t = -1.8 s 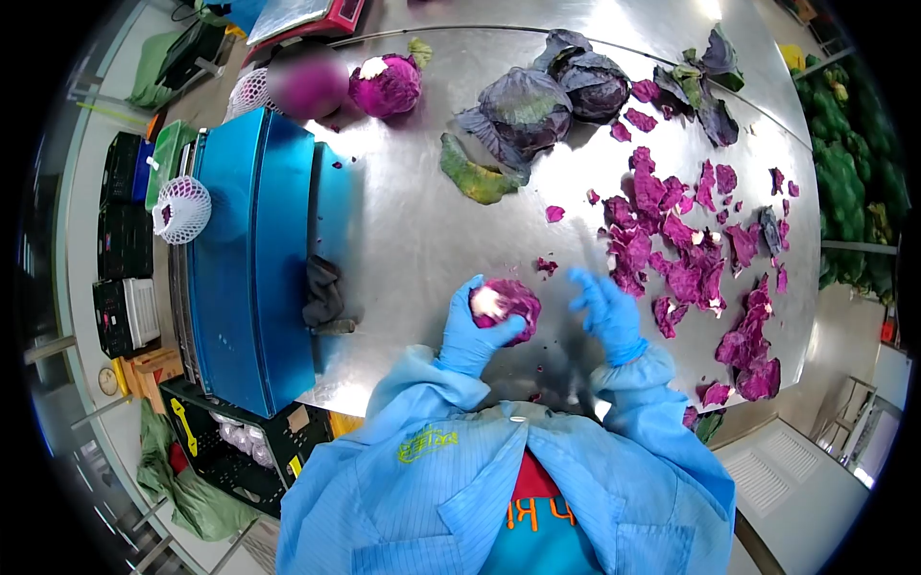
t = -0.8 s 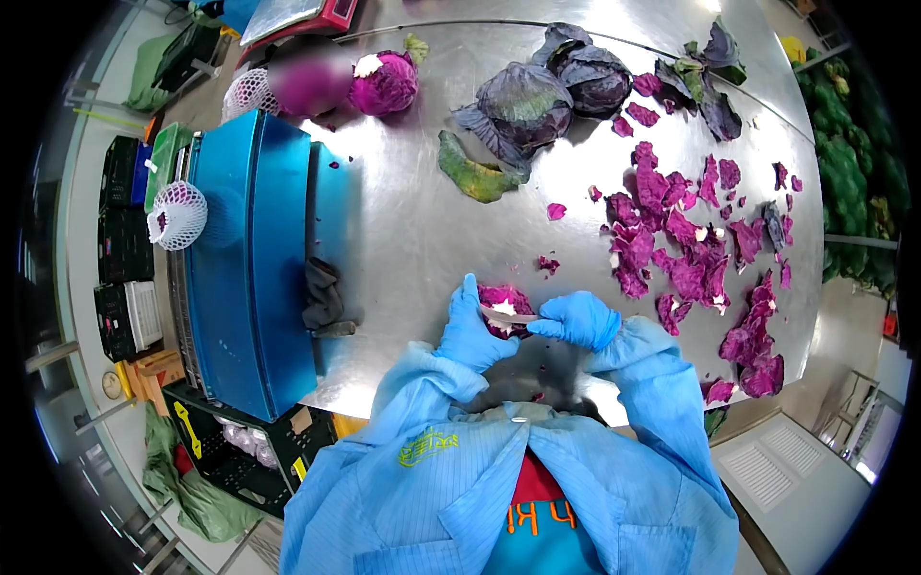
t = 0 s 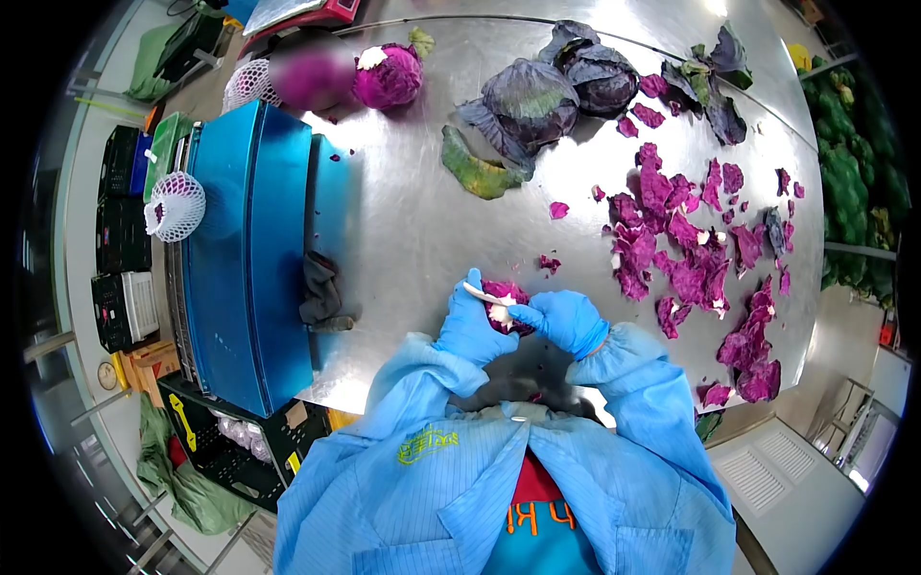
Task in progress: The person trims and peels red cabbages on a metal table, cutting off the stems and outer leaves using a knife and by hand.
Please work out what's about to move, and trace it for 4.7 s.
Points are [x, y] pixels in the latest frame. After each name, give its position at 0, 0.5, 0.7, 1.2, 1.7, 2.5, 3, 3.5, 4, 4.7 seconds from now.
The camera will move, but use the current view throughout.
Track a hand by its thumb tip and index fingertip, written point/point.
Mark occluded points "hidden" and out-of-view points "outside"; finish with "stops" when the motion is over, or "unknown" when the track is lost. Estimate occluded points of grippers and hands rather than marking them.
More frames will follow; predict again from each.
peeled red cabbage: [505, 306] [507, 307] [510, 308] [513, 312] [506, 320] [503, 335] [475, 336] [482, 331] [492, 325] [534, 306]
knife with wooden handle: [498, 300] [525, 284] [512, 277] [520, 264] [516, 283] [510, 311] [508, 301] [507, 290] [648, 199] [569, 281]
left hand: [518, 334]/[481, 279] [511, 336]/[472, 269] [521, 334]/[492, 268] [515, 330]/[497, 267] [508, 343]/[495, 277] [501, 364]/[516, 294] [480, 355]/[465, 287] [496, 361]/[471, 296] [512, 348]/[471, 289] [521, 326]/[511, 268]
right hand: [511, 313]/[535, 321] [522, 315]/[535, 311] [515, 312]/[516, 269] [532, 294]/[527, 278] [614, 283]/[623, 255] [531, 312]/[526, 298] [532, 298]/[539, 251] [518, 320]/[513, 301] [632, 238]/[642, 212] [553, 316]/[555, 284]

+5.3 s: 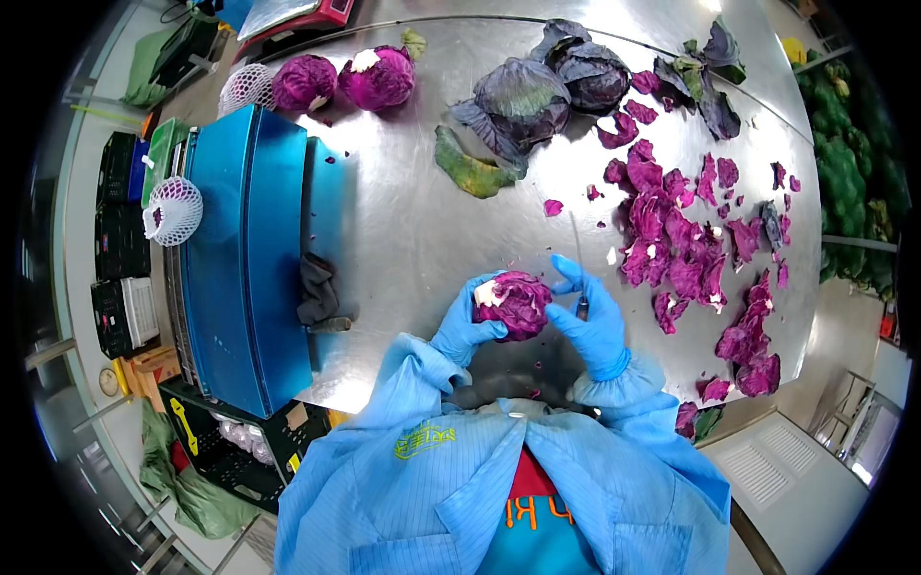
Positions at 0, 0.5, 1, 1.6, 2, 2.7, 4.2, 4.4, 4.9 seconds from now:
peeled red cabbage: [512, 305] [508, 318] [507, 337] [505, 338] [484, 316] [506, 315] [497, 285] stops
knife with wooden handle: [581, 302] [544, 322] [547, 316] [550, 308] [621, 310] [546, 297] hidden [548, 279] [585, 290]
left hand: [506, 333]/[504, 277] [515, 358]/[498, 283] [508, 379]/[504, 297] [505, 373]/[503, 300] [487, 341]/[478, 286] [514, 337]/[495, 285] [516, 314]/[475, 261] [523, 313]/[478, 261] [491, 297]/[482, 259]
right hand: [545, 310]/[564, 263] [561, 333]/[547, 292] [587, 298]/[583, 259] [542, 355]/[542, 330] [590, 372]/[585, 353] [535, 335]/[536, 307] [530, 357]/[522, 330] [535, 306]/[543, 279] [540, 320]/[533, 300]

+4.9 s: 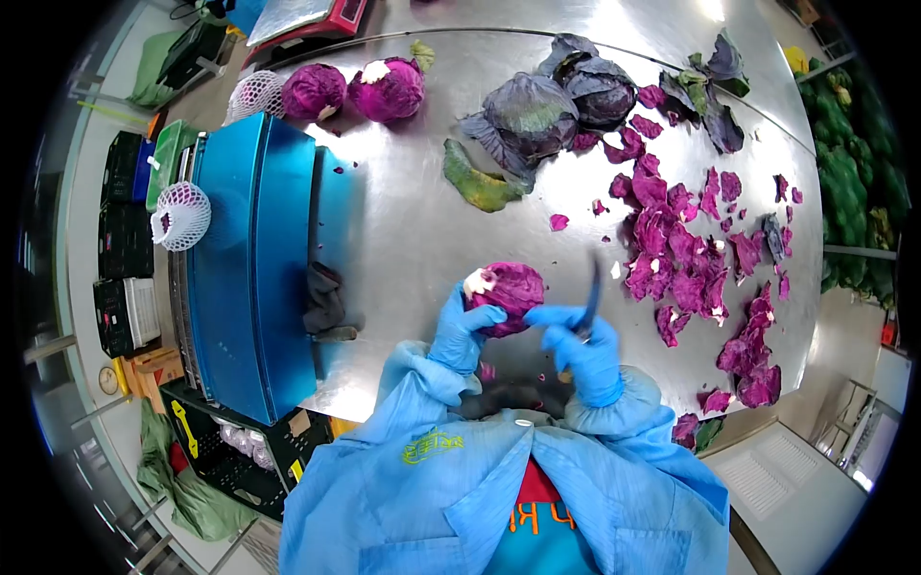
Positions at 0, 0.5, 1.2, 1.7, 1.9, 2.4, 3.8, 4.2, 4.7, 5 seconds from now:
peeled red cabbage: [504, 298] [480, 297] [545, 350] [501, 317] [506, 312] [517, 322] [508, 319] [511, 328] [484, 344] [514, 323]
knife with wooden handle: [590, 305] [576, 290] [571, 277] [533, 318] [520, 333] hidden hidden [524, 314] [534, 307] [540, 303]
large purple cabbage leaf: hidden hidden hidden hidden hidden hidden hidden hidden [627, 293] [651, 290]
left hand: [498, 311]/[489, 273] [435, 285]/[498, 278] [537, 360]/[555, 284] [523, 342]/[471, 289] [525, 340]/[477, 284] [529, 344]/[495, 290] [523, 344]/[481, 288] [528, 358]/[485, 300] [478, 386]/[486, 294] [525, 360]/[496, 276]
right hand: [546, 334]/[540, 314] [547, 312]/[545, 281] [573, 307]/[545, 315] [548, 342]/[551, 347] [529, 356]/[548, 356] [572, 271]/[561, 303] [521, 318]/[526, 286] [520, 325]/[522, 311] [638, 295]/[649, 275] [606, 305]/[611, 281]

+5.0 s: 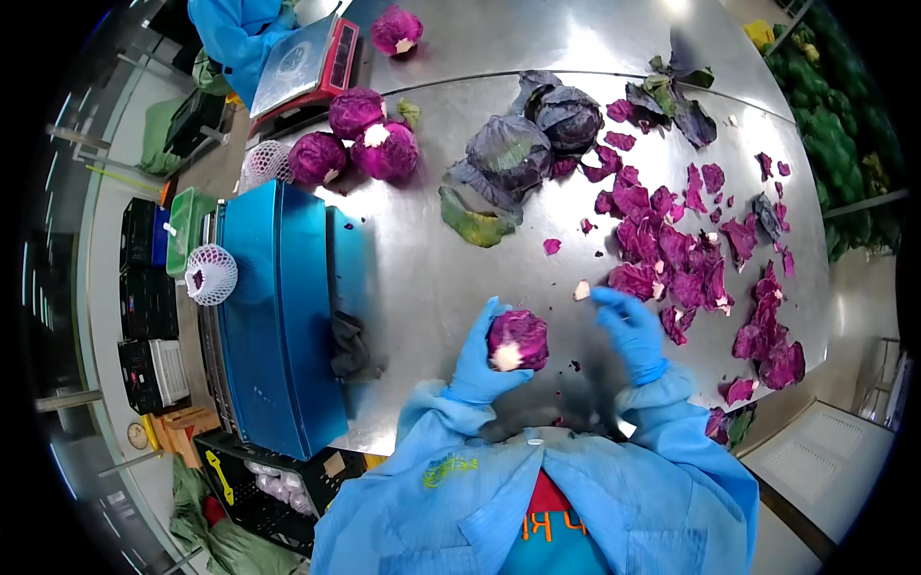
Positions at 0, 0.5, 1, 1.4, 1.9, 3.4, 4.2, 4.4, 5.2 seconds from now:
peeled red cabbage: [517, 341] [533, 348] [540, 346] [546, 346] [543, 347] [546, 357] [545, 358] [549, 359] [537, 348]
knife with wooden handle: [542, 322] [551, 314] [553, 309] [554, 305] [555, 299] [536, 311] [568, 305] [585, 305] [549, 325]
left hand: [531, 373]/[495, 302] [545, 365]/[518, 318] [550, 358]/[530, 330] [554, 353]/[539, 332] [554, 356]/[527, 304] [554, 369]/[537, 338] [551, 371]/[536, 338] [553, 374]/[542, 340] [549, 367]/[526, 328]
right hand: [601, 313]/[603, 290] [534, 346]/[551, 342] [543, 334]/[553, 321] [541, 335]/[541, 326] [539, 330]/[546, 325] [545, 335]/[555, 332] [550, 331]/[558, 333] [564, 337]/[573, 337] [549, 355]/[550, 330]

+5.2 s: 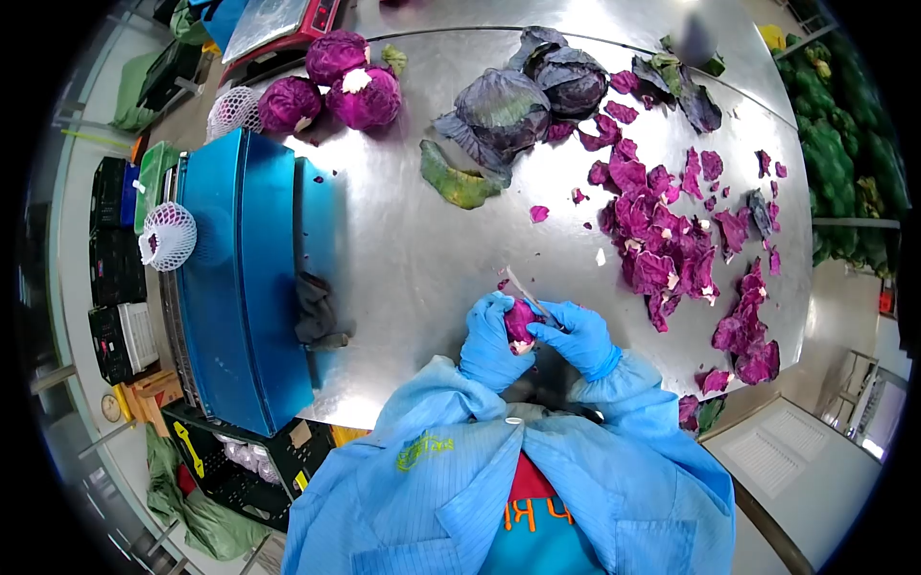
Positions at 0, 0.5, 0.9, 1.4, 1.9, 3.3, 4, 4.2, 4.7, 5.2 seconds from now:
peeled red cabbage: [518, 323] [527, 331] [516, 318] [514, 336] [520, 344] [428, 299] [519, 321] [522, 316] [530, 315] [516, 322]
knife with wooden handle: [534, 300] [543, 290] [582, 293] [647, 296] [692, 299] [505, 383] [556, 325] [531, 329] [542, 288] [521, 330]
pile of purple leaf scraps: [659, 241] [659, 241] [659, 241] [659, 241] [692, 251] [738, 309] stops
left hand: [530, 343]/[508, 301] [529, 349]/[520, 308] [527, 340]/[499, 294] [489, 364]/[469, 309] [523, 370]/[522, 305] [373, 293]/[455, 273] [532, 340]/[497, 288] [532, 334]/[498, 294] [538, 336]/[505, 288] [524, 347]/[488, 292]
right hand: [532, 332]/[534, 305] [542, 326]/[544, 325] [555, 331]/[553, 321] [573, 291]/[576, 262] [672, 313]/[678, 296] [490, 350]/[470, 334] [560, 342]/[567, 342] [543, 353]/[556, 355] [552, 308]/[563, 323] [537, 349]/[551, 353]

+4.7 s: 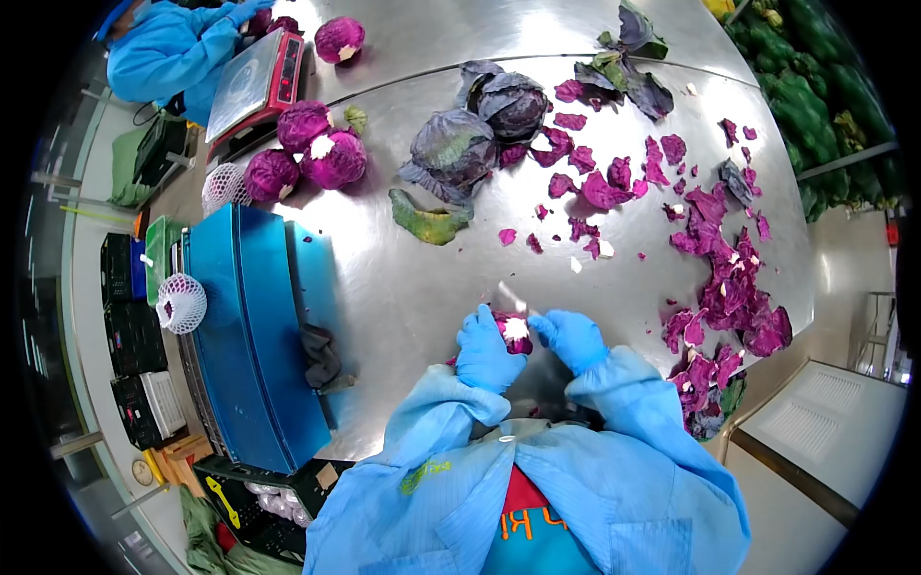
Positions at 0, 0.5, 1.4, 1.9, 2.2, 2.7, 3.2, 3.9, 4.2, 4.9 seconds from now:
peeled red cabbage: [512, 332] [502, 341] [502, 336] [496, 343] [493, 337] [483, 351] [496, 339] [493, 344] [497, 351] [494, 382]
knife with wooden handle: [520, 305] [504, 347] [494, 318] [488, 302] [487, 322] [505, 308] [525, 291] [525, 316] [522, 329] [526, 340]
purple cabbage leaf with white base: hidden hidden [513, 323] [506, 313] [510, 311] [590, 283] [609, 273] stops
left hand: [523, 350]/[484, 311] [514, 364]/[470, 317] [514, 358]/[476, 319] [509, 367]/[475, 322] [509, 351]/[496, 336] [498, 369]/[472, 317] [514, 355]/[451, 288] [494, 343]/[493, 314] [507, 351]/[506, 317] [500, 391]/[517, 334]
right hand: [530, 321]/[547, 335] [521, 362]/[538, 364] [511, 332]/[523, 340] [499, 332]/[505, 316] [498, 346]/[502, 324] [601, 285]/[609, 266] [509, 329]/[506, 309] [512, 326]/[514, 309] [525, 327]/[527, 311] [511, 372]/[487, 337]

